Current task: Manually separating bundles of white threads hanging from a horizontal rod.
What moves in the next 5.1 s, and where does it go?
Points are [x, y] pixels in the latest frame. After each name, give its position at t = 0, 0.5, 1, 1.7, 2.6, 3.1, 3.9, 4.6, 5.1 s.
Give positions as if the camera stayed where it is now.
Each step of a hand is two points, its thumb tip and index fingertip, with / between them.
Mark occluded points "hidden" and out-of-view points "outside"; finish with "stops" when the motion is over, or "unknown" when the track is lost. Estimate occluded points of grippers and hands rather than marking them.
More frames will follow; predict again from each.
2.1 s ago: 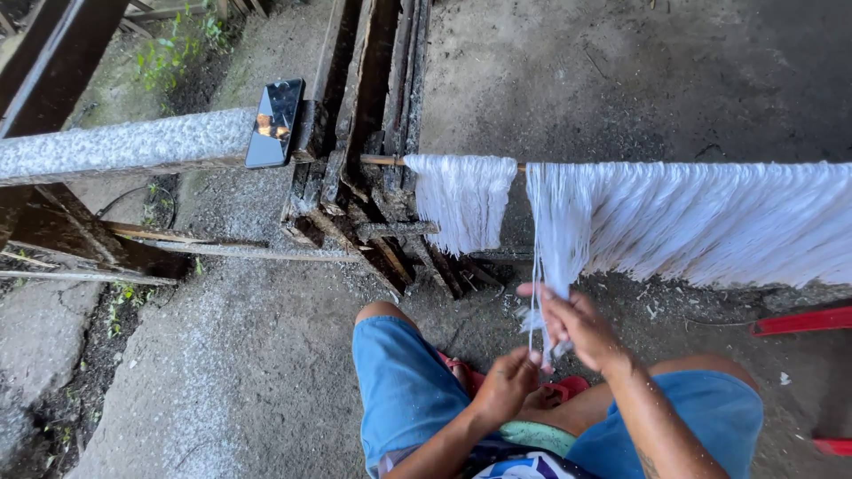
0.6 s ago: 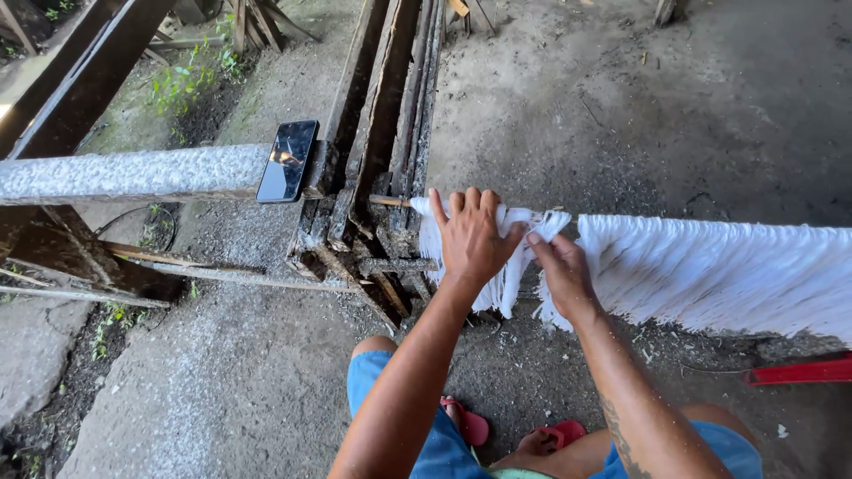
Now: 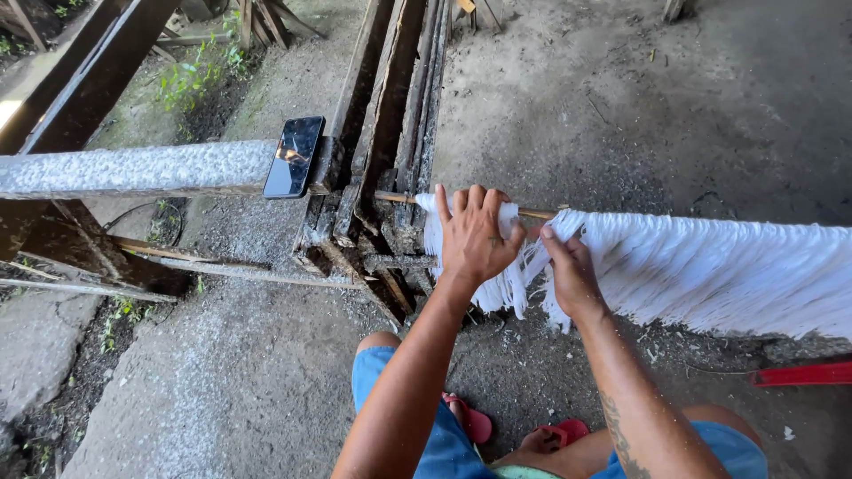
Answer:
white thread bundle: [509, 279] [500, 290] [505, 254] [508, 249] [520, 254] [512, 249] [517, 262] stops
white thread bundle: [570, 239] [554, 261] [560, 271] [576, 280] [553, 272] [561, 288] [553, 289] [546, 281] [543, 280]
left hand: [514, 228]/[500, 206] [505, 239]/[502, 203] [521, 285]/[503, 287] [498, 272]/[496, 265] [511, 280]/[521, 304] [498, 287]/[468, 273] [511, 295]/[522, 291] [546, 333]/[554, 349] [548, 327]/[534, 315]
right hand: [548, 236]/[543, 245] [520, 290]/[519, 300] [536, 319]/[528, 319] [568, 335]/[562, 351] [528, 343]/[525, 362] [545, 365]/[529, 373] [589, 310]/[585, 314] [554, 311]/[553, 332] [531, 346]/[534, 349]

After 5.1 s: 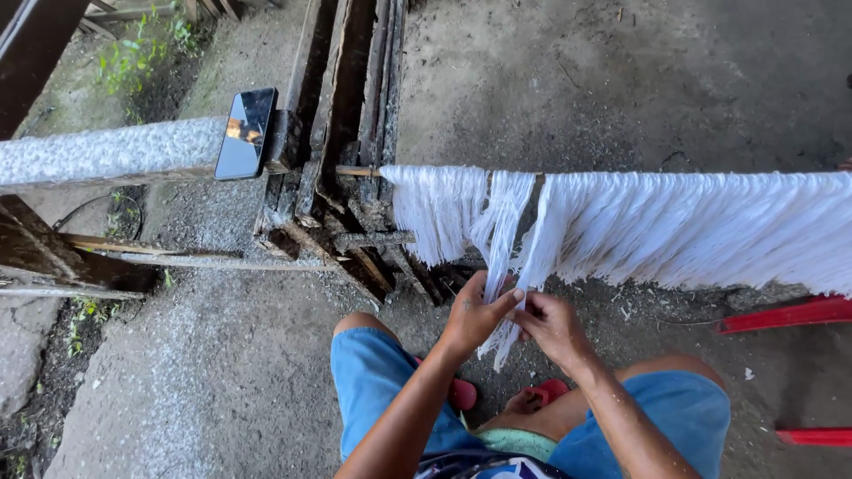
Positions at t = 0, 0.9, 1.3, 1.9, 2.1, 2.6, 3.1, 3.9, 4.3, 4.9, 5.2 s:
left hand: [521, 292]/[507, 282] [499, 298]/[495, 302] [521, 309]/[509, 316] [512, 315]/[503, 315] [521, 317]/[512, 318] [519, 326]/[503, 333] [527, 326]/[513, 329] [520, 335]/[507, 338] [532, 336]/[524, 335] [525, 333]/[517, 334] [530, 308]/[521, 305]
right hand: [506, 312]/[509, 315] [558, 323]/[553, 326] [544, 334]/[543, 334] [551, 310]/[553, 314] [520, 337]/[528, 335] [547, 331]/[552, 330] [525, 307]/[522, 306] [561, 305]/[545, 296] [531, 291]/[527, 290] [518, 325]/[515, 302] [525, 324]/[533, 302]

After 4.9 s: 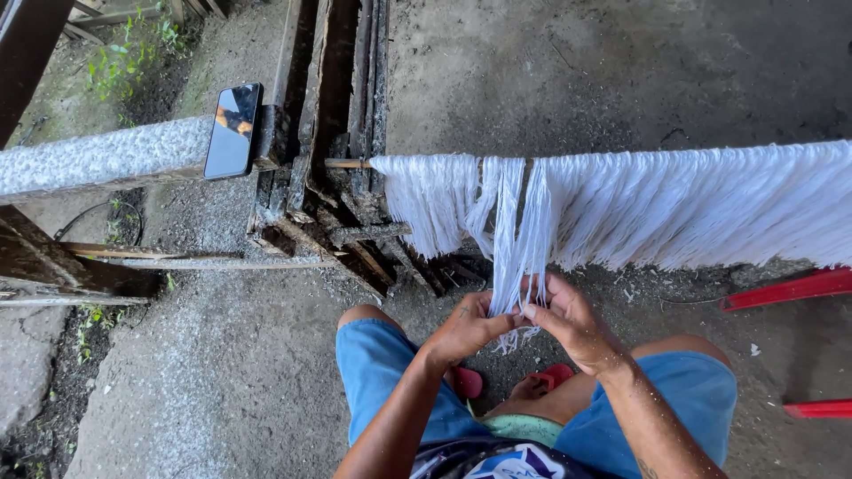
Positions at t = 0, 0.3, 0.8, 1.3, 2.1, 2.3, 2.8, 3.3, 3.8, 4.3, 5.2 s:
white thread bundle: [518, 239] [516, 236] [518, 231] [519, 231] [497, 229] [501, 232] [512, 233] stops
left hand: [525, 318]/[518, 319] [530, 293]/[521, 289] [539, 281]/[523, 284] [527, 280]/[523, 283] [491, 288]/[495, 288] [491, 285]/[502, 287] [523, 298]/[511, 302] [507, 301]/[503, 305] [526, 299]/[518, 304] [517, 310]/[508, 318] [521, 320]/[513, 328]
right hand: [518, 309]/[515, 287] [526, 308]/[533, 286] [528, 269]/[528, 271] [533, 271]/[535, 273] [562, 282]/[551, 266] [544, 291]/[531, 280] [522, 280]/[522, 284] [549, 281]/[552, 286] [536, 303]/[542, 302] [528, 308]/[533, 309] [529, 326]/[524, 317]

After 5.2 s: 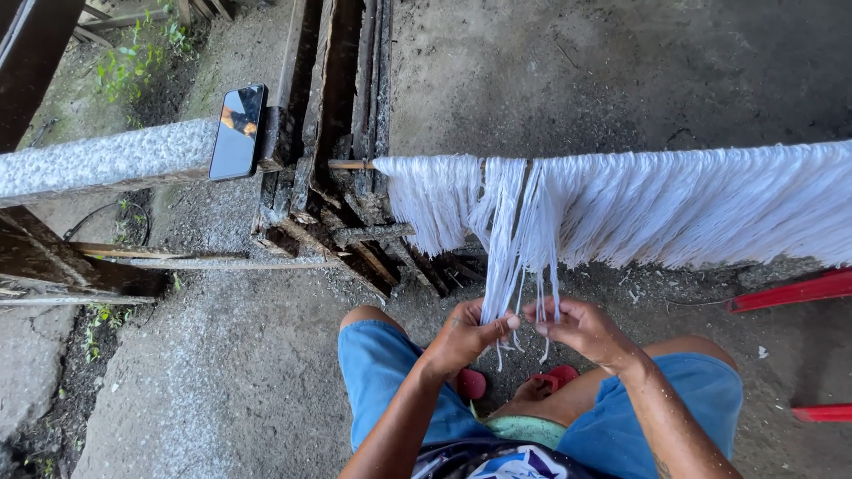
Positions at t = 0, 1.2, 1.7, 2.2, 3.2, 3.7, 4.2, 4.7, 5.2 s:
left hand: [523, 320]/[515, 328] [507, 295]/[501, 305] [531, 315]/[517, 322] [485, 270]/[492, 272] [505, 283]/[504, 287] [496, 259]/[502, 267] [523, 279]/[515, 278] [507, 296]/[505, 305] [500, 262]/[503, 264]
right hand: [531, 326]/[526, 318] [560, 263]/[546, 260] [523, 269]/[516, 273] [529, 276]/[528, 271] [518, 285]/[518, 284] [555, 265]/[559, 263] [511, 268]/[509, 266] [563, 258]/[551, 256] [522, 254]/[524, 249]

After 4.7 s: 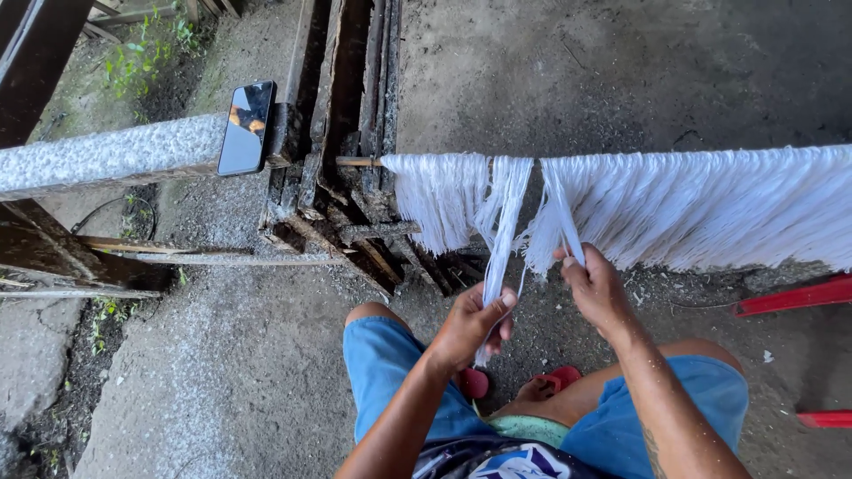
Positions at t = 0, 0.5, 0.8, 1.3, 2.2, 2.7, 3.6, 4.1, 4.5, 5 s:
white thread bundle: [513, 232] [522, 224] [526, 226] [521, 228] [531, 229] [526, 229] [525, 233] [523, 234] [530, 231] [526, 238]
left hand: [514, 295]/[512, 304] [507, 261]/[510, 263] [484, 263]/[486, 265] [507, 264]/[511, 272] [532, 264]/[527, 271] [507, 261]/[509, 264] [505, 296]/[503, 300] [529, 312]/[521, 329] [492, 280]/[495, 277] [518, 291]/[509, 295]
right hand: [570, 258]/[558, 256] [529, 253]/[531, 248] [565, 247]/[558, 249] [550, 238]/[550, 245] [535, 264]/[535, 263] [547, 260]/[545, 264] [544, 272]/[538, 272] [521, 274]/[520, 277] [557, 272]/[557, 276] [518, 280]/[518, 284]

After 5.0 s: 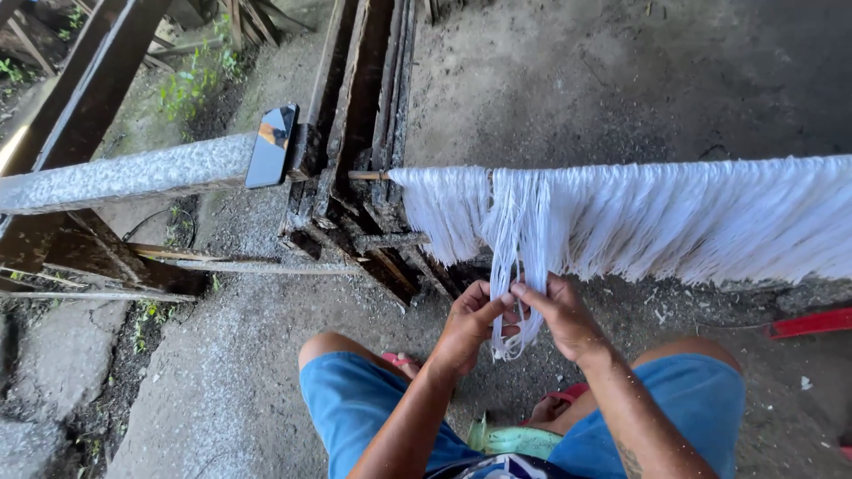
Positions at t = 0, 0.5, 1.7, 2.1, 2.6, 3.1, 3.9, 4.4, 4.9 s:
left hand: [513, 296]/[506, 300] [498, 295]/[494, 294] [493, 308]/[491, 319] [500, 311]/[489, 318] [472, 298]/[476, 304] [505, 298]/[504, 306] [497, 310]/[497, 315] [496, 315]/[494, 322] [499, 305]/[508, 331]
right hand: [512, 284]/[514, 289] [518, 276]/[512, 276] [547, 286]/[547, 282] [537, 282]/[542, 251] [551, 286]/[551, 291] [502, 294]/[509, 295] [541, 290]/[538, 293] [535, 289]/[539, 295] [479, 291]/[486, 296]

